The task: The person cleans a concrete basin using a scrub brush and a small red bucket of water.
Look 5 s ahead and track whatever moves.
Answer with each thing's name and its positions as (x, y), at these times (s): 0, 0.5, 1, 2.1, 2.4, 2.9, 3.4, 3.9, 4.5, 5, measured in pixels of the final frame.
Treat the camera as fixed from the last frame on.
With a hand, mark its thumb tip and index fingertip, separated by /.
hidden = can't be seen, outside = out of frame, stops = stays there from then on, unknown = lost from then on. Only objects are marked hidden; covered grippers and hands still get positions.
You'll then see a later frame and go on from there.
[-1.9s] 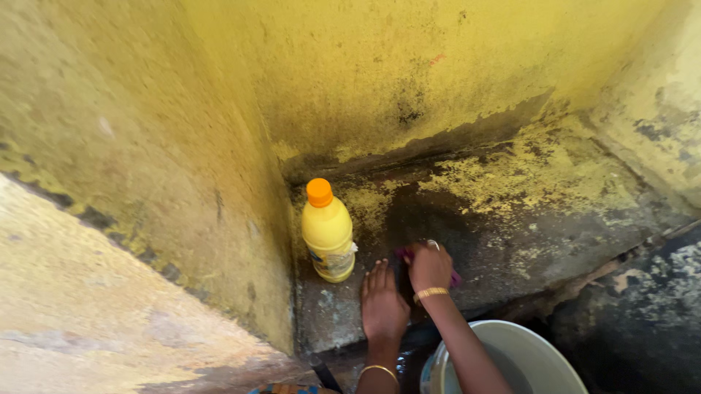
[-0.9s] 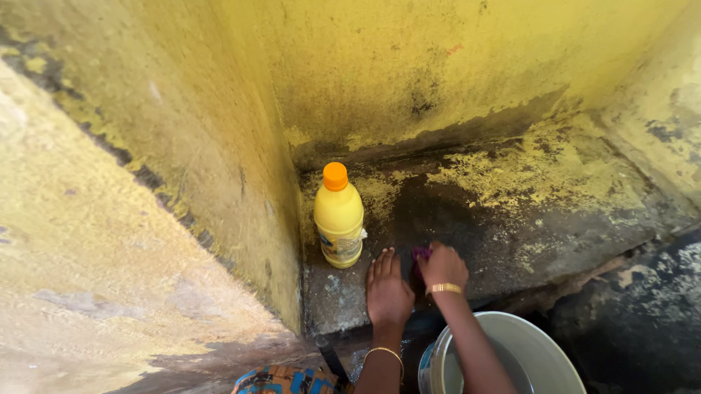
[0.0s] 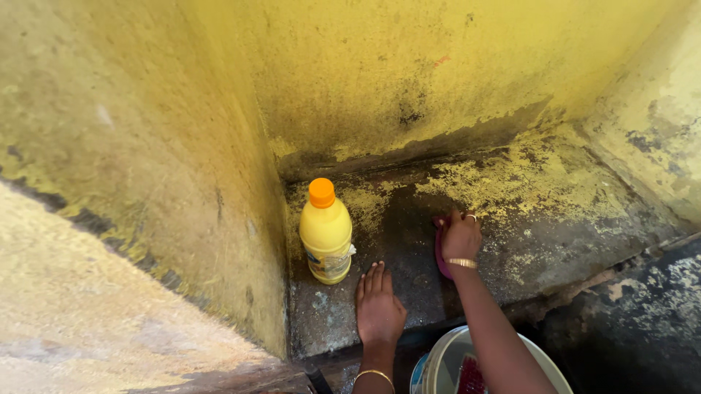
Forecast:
purple cloth: (442, 250) (447, 298) (453, 252) (445, 255) (447, 241) (437, 249) (432, 258) (430, 249) (429, 245) (441, 256)
right hand: (441, 220)/(453, 210) (452, 285)/(466, 285) (456, 222)/(467, 219) (448, 268)/(450, 263) (422, 246)/(464, 230) (445, 222)/(451, 216) (435, 237)/(421, 219) (429, 210)/(427, 204) (417, 215)/(412, 212) (413, 253)/(411, 246)

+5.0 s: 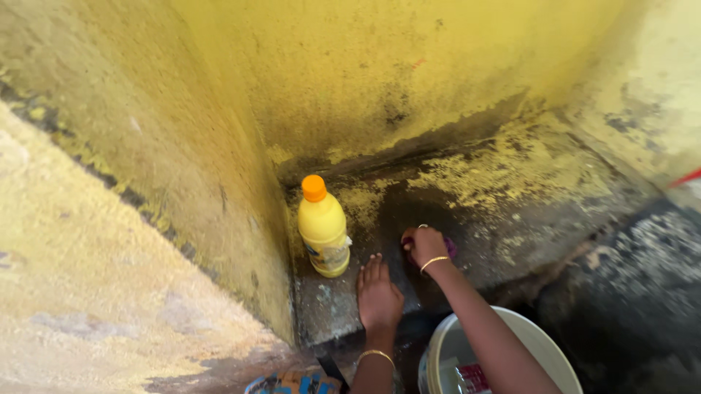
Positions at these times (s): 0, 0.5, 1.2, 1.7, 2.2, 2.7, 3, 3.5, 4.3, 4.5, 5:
purple cloth: (436, 247) (480, 379) (459, 388) (503, 371) (507, 360) (528, 350) (522, 349) (530, 350) (526, 359) (520, 361) (502, 321)
left hand: (388, 284)/(383, 261) (415, 294)/(402, 272) (456, 347)/(467, 332) outside/(498, 358) (503, 373)/(500, 340) (537, 360)/(542, 333) (515, 370)/(524, 329) (539, 386)/(531, 346) (542, 393)/(533, 370) (532, 393)/(524, 375) (508, 357)/(491, 331)
right hand: (409, 246)/(407, 240) (471, 336)/(474, 328) (454, 393)/(457, 387) (496, 350)/(503, 344) (517, 385)/(521, 331) (508, 369)/(506, 340) (526, 359)/(517, 347) (529, 341)/(524, 323) (529, 329)/(523, 343) (524, 334)/(520, 346) (492, 297)/(494, 313)

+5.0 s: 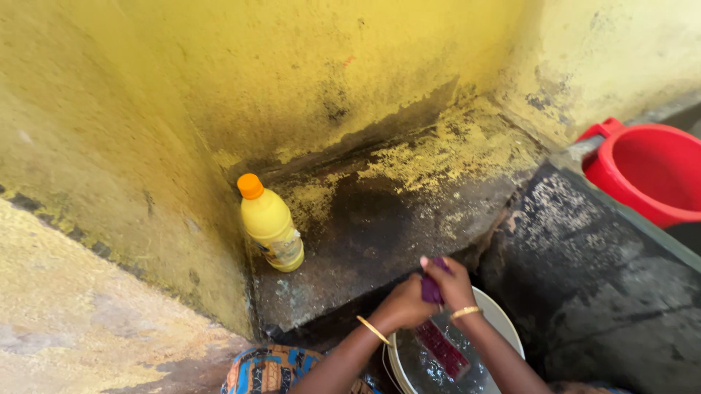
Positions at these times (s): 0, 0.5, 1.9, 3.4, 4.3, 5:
purple cloth: (434, 281) (359, 203) (358, 214) (345, 279) (359, 272) (378, 274)
left hand: (439, 311)/(427, 292) (360, 211)/(359, 203) (340, 255)/(339, 246) (345, 253)/(344, 244) (351, 257)/(345, 254) (373, 295)/(379, 262)
right hand: (424, 261)/(428, 275) (347, 166)/(354, 180) (359, 217)/(358, 208) (346, 280)/(349, 272) (353, 269)/(358, 262) (412, 334)/(422, 310)

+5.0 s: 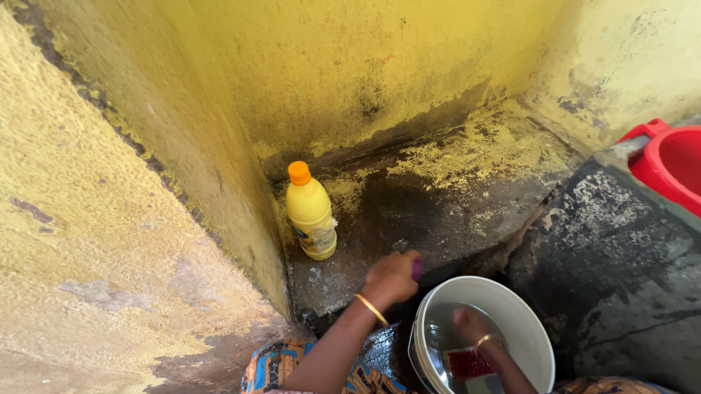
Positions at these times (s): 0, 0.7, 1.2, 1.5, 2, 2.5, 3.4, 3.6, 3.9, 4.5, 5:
purple cloth: (416, 268) (368, 239) (371, 236) (371, 236) (371, 234) (371, 248) stops
scrub brush with red bristles: (470, 363) (444, 362) (452, 248) (396, 257) (409, 238) (434, 209) (420, 191) (418, 220) (420, 230) (407, 216) (428, 207)
left hand: (412, 288)/(417, 257) (371, 254)/(367, 227) (372, 254)/(368, 223) (371, 252)/(370, 222) (370, 250)/(370, 224) (371, 253)/(361, 236) stops
right hand: (442, 331)/(452, 309) (450, 365)/(453, 357) (450, 260)/(458, 235) (388, 280)/(386, 249) (401, 254)/(409, 227) (424, 221)/(430, 201) (409, 204)/(419, 186) (409, 237)/(418, 214) (411, 249)/(418, 224) (397, 231)/(412, 210) (418, 220)/(429, 203)

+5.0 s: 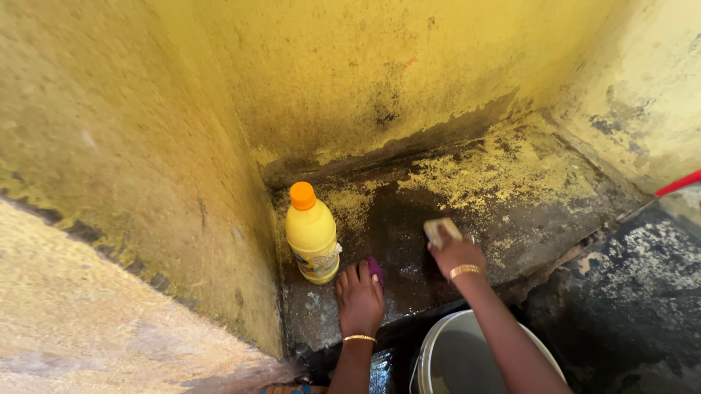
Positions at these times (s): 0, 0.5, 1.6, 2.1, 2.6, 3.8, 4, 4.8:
scrub brush with red bristles: (445, 236) (428, 272) (404, 209) (396, 240) (392, 200) (386, 192) (431, 199) (424, 215)
right hand: (429, 243)/(441, 224) (414, 283)/(429, 257) (390, 217)/(400, 194) (387, 252)/(386, 225) (382, 210)/(388, 189) (377, 202)/(384, 179) (417, 210)/(427, 186) (410, 224)/(420, 202)

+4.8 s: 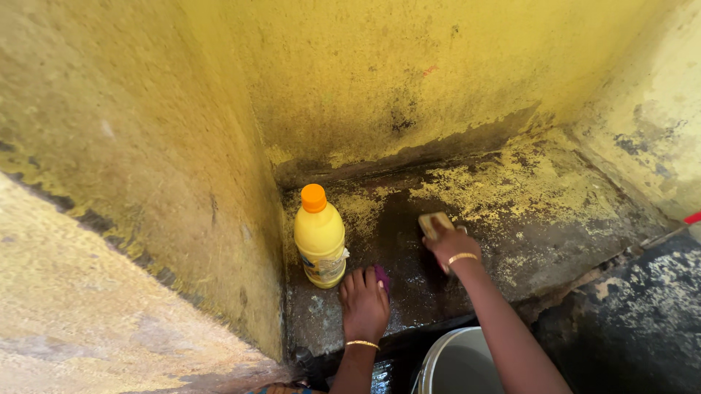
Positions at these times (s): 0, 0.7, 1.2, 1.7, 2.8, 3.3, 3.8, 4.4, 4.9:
scrub brush with red bristles: (438, 231) (432, 303) (456, 236) (437, 292) (401, 273) (390, 219) (412, 276) (416, 255) (431, 303)
right hand: (424, 240)/(435, 217) (415, 313)/(433, 281) (436, 243)/(453, 223) (421, 306)/(435, 273) (387, 290)/(395, 254) (375, 227)/(387, 199) (396, 286)/(410, 252) (400, 261)/(414, 232) (414, 314)/(427, 280)

